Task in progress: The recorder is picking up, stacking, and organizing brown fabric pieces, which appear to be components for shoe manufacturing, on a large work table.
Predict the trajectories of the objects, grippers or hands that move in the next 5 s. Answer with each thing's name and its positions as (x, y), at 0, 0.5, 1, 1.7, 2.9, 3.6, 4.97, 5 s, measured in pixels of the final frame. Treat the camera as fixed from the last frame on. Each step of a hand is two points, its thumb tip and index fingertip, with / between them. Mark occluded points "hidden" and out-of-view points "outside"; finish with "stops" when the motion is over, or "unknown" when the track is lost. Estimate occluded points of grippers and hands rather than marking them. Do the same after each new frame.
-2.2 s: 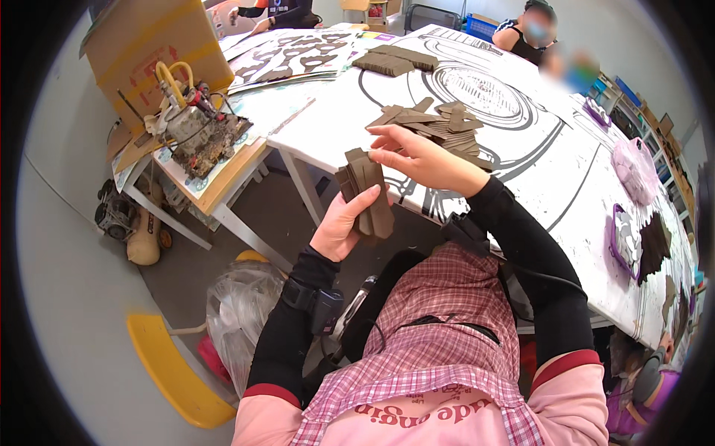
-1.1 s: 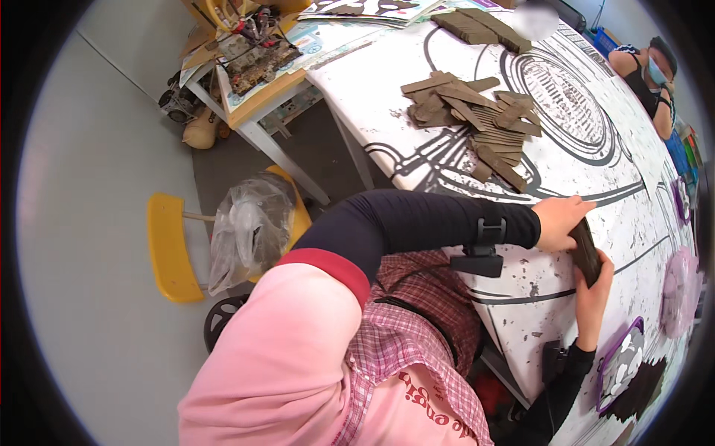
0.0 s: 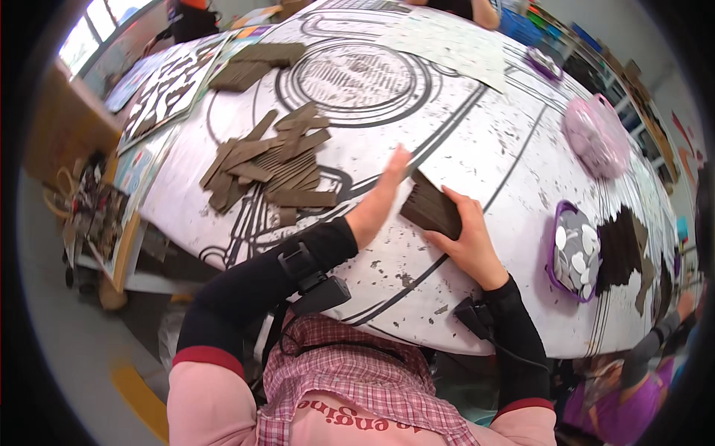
stack of brown fabric strips: (431, 207) (443, 209) (438, 209) (439, 216) (444, 211) (423, 214) (262, 63) (263, 64)
left hand: (399, 164)/(409, 149) (432, 218)/(442, 187) (437, 223)/(453, 185) (440, 217)/(452, 175) (440, 221)/(453, 190) (407, 208)/(404, 187) (265, 66)/(260, 53) (264, 68)/(260, 54)
right hand: (432, 234)/(447, 189) (464, 233)/(498, 184) (437, 241)/(479, 186) (445, 235)/(471, 192) (443, 243)/(484, 188) (449, 227)/(445, 210) (423, 208)/(416, 191) (422, 209)/(415, 191)

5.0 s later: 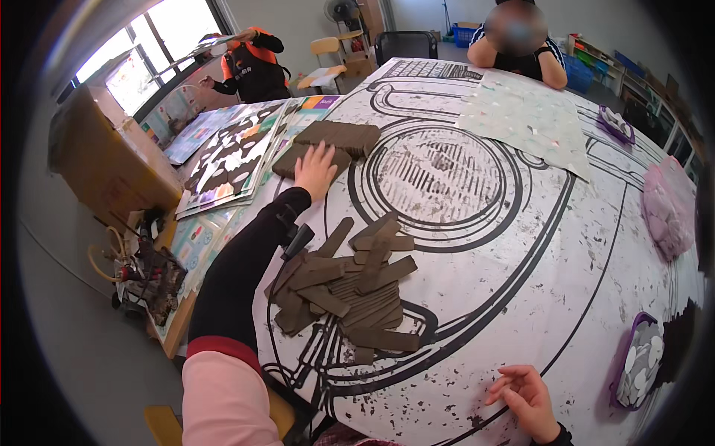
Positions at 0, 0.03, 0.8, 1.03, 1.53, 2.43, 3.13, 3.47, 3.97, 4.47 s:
left hand: (336, 170)/(329, 150) (336, 171)/(330, 151) (347, 157)/(330, 146) (344, 151)/(321, 146) (386, 214)/(386, 205) (373, 330)/(370, 303) (389, 293)/(388, 278) (375, 267)/(373, 252) (358, 275)/(360, 265) (339, 279)/(339, 264)
right hand: (505, 394)/(503, 370) (504, 395)/(502, 370) (507, 388)/(504, 369) (509, 383)/(505, 366) (496, 402)/(493, 385) (463, 426)/(457, 415) (470, 413)/(463, 405) (468, 410)/(461, 402) (466, 408)/(459, 400) unknown

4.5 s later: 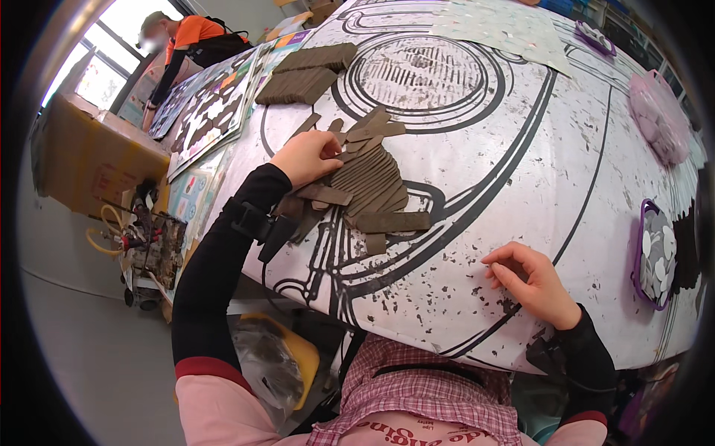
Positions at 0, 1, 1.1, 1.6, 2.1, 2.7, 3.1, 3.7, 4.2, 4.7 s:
second stack of brown fabric strips: (371, 181) (376, 179) (381, 178) (387, 174) (389, 172) (387, 168) (384, 161) (356, 132) (325, 141) (356, 156)
thin bundle of brown fabric strips: (393, 222) (393, 222) (393, 222) (393, 222) (393, 222) (393, 222) (393, 222) (368, 160) (370, 216) (348, 222)
left hand: (336, 164)/(334, 151) (359, 145)/(353, 147) (369, 158)/(361, 153) (398, 186)/(378, 152) (404, 191)/(379, 154) (406, 198)/(378, 156) (395, 179)/(371, 161) (369, 143)/(355, 145) (343, 157)/(331, 148) (328, 164)/(349, 151)

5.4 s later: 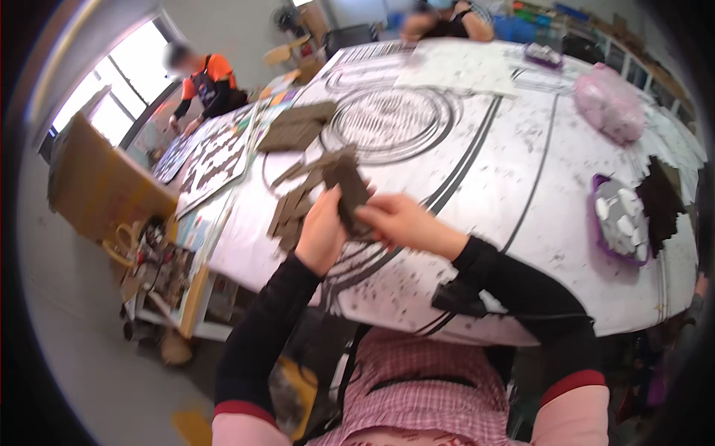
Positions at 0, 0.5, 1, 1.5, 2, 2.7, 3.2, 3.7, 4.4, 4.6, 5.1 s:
second stack of brown fabric strips: (350, 195) (366, 202) (408, 263) (403, 266) (404, 269) (407, 270) (411, 268) (420, 232) (251, 222) (235, 229) (251, 223)
left hand: (335, 182)/(360, 177) (369, 213)/(370, 193) (392, 279)/(389, 244) (384, 285)/(379, 245) (383, 290)/(378, 250) (384, 292)/(378, 250) (401, 286)/(411, 253) (435, 248)/(445, 222) (255, 244)/(236, 228) (235, 242)/(221, 229) (247, 234)/(231, 222)
right hand: (360, 209)/(365, 226) (375, 236)/(390, 230) (407, 278)/(405, 247) (402, 280)/(398, 254) (400, 285)/(395, 261) (404, 286)/(398, 262) (441, 284)/(433, 244) (651, 200)/(650, 197) (642, 191)/(645, 193) (661, 195)/(662, 195) (384, 216)/(387, 212)

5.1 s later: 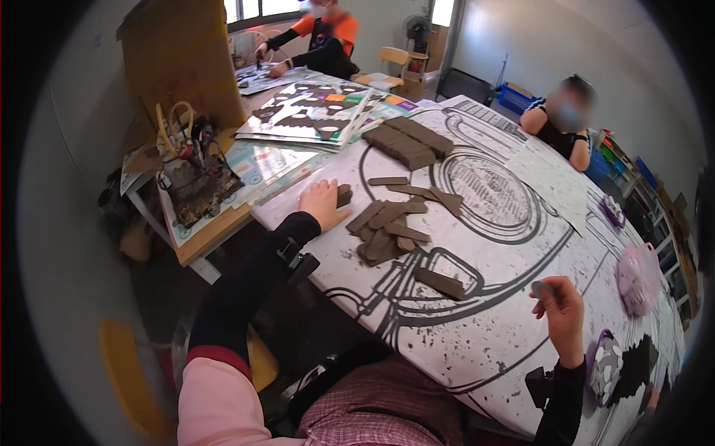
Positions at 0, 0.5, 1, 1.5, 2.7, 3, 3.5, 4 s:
grey and white oval patch: (540, 289) (506, 291) (503, 281) (504, 278) (600, 302) (599, 322) (551, 271) (528, 266)
printed sheet with brown fabric cutouts: (305, 111) (305, 111) (311, 103) (318, 100) (496, 203) (538, 285) (541, 297) (538, 292)
left hand: (345, 209)/(330, 184) (286, 128)/(290, 129) (274, 121)/(276, 122) (287, 104)/(291, 107) (456, 266)/(463, 253) (514, 349)/(516, 338) (522, 361)/(521, 351) (519, 361)/(521, 354)
right hand: (545, 289)/(543, 287) (506, 280)/(505, 279) (502, 267)/(502, 269) (503, 261)/(503, 263) (607, 305)/(605, 290) (609, 321)/(605, 320) (569, 279)/(565, 277) (550, 265)/(539, 267)

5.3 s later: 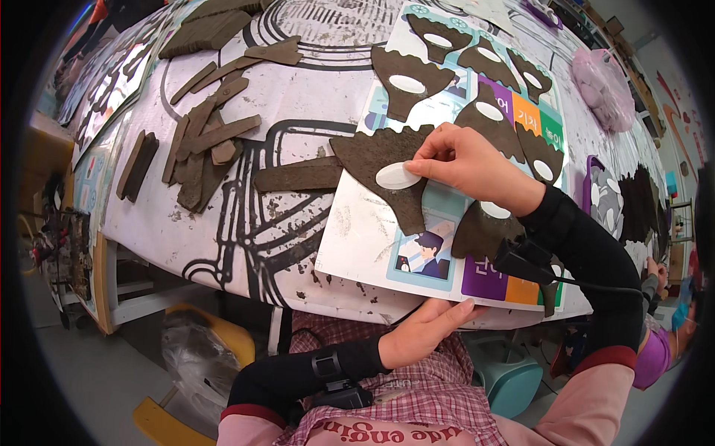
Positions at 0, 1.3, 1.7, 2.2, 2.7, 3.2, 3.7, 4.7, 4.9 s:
printed sheet with brown fabric cutouts: (458, 139) (507, 139) (541, 158) (545, 198) (548, 252) (483, 288) hidden (83, 97) (83, 97)
left hand: (468, 301)/(483, 278) (501, 322)/(507, 307) (512, 336)/(516, 312) (509, 335)/(514, 309) (507, 320)/(512, 306) (442, 293)/(445, 279) unknown

